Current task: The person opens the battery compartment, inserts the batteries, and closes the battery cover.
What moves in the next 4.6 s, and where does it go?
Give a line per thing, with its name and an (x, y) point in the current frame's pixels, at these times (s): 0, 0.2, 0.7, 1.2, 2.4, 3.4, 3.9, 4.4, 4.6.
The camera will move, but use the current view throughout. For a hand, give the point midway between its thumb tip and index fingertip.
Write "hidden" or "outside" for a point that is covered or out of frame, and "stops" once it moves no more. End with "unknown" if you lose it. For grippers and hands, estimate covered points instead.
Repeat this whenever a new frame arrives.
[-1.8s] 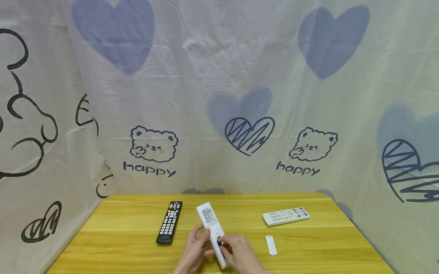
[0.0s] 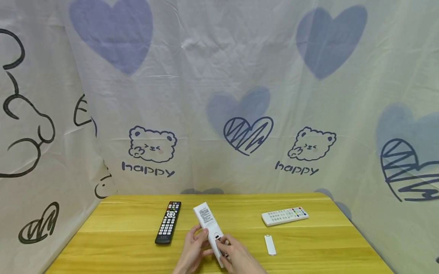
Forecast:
blue battery: hidden hidden hidden hidden (245, 254) (244, 253) (244, 241) (236, 232) (232, 233)
right hand: (216, 244) (216, 243) (221, 236) (229, 233) (240, 249) (242, 251) (242, 236) (236, 229) (234, 229)

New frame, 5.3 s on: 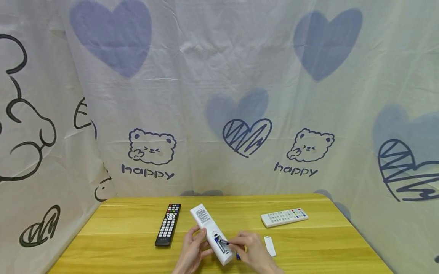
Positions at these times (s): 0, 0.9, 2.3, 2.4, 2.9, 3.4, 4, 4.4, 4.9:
right hand: (226, 238) (223, 242) (226, 241) (226, 241) (230, 232) (242, 231) (255, 229) (260, 229) (261, 230)

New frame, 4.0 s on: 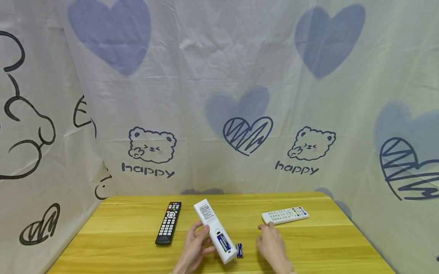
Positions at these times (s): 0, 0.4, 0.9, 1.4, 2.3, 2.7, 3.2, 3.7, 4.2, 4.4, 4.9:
white battery cover: hidden hidden hidden hidden (265, 238) (260, 237) (252, 235) (246, 233) (240, 232) (238, 233) (234, 235)
right hand: (256, 228) (261, 228) (262, 228) (263, 231) (261, 232) (254, 228) (245, 226) (239, 224) (235, 224) (232, 225) (228, 226)

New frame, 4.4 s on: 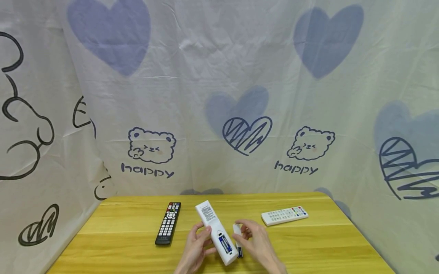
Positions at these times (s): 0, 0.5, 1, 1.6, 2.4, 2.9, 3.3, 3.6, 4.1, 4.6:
white battery cover: (237, 233) (233, 235) (230, 238) (228, 242) (227, 245) stops
right hand: (232, 225) (228, 226) (225, 229) (222, 232) (222, 233) (223, 236) (222, 237) (223, 237) (224, 235) (229, 230)

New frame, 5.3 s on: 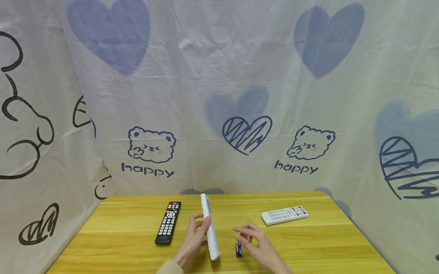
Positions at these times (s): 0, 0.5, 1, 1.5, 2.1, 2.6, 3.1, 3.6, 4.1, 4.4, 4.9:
white remote control: (210, 227) (198, 217) (196, 217) (190, 220) stops
white remote control with colored buttons: (285, 215) (285, 215) (285, 215) (285, 215) (285, 215) (285, 215) (285, 215) (284, 215) (266, 217) (259, 219) (256, 219)
left hand: (206, 211) (200, 207) (198, 209) (195, 216) (195, 218) (205, 213) (219, 214) stops
right hand: (233, 228) (233, 228) (233, 229) (234, 229) (234, 229) (247, 227) (267, 220) (261, 221) (250, 224) (244, 225) (239, 223)

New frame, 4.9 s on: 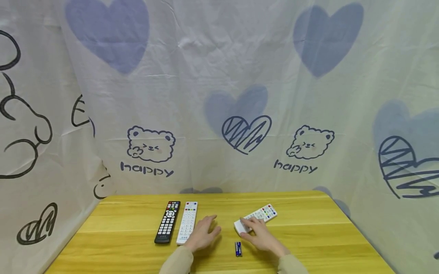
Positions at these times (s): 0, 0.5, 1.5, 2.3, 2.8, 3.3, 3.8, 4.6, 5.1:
white remote control with colored buttons: (256, 218) (259, 218) (259, 217) (235, 231) (233, 233) (232, 233) (230, 235) (225, 241) (222, 243)
left hand: (217, 216) (214, 216) (211, 218) (208, 224) (206, 224) (212, 227) stops
right hand: (238, 222) (240, 223) (250, 229) (239, 238) (232, 238) (231, 236) (230, 239) (227, 241) (226, 242)

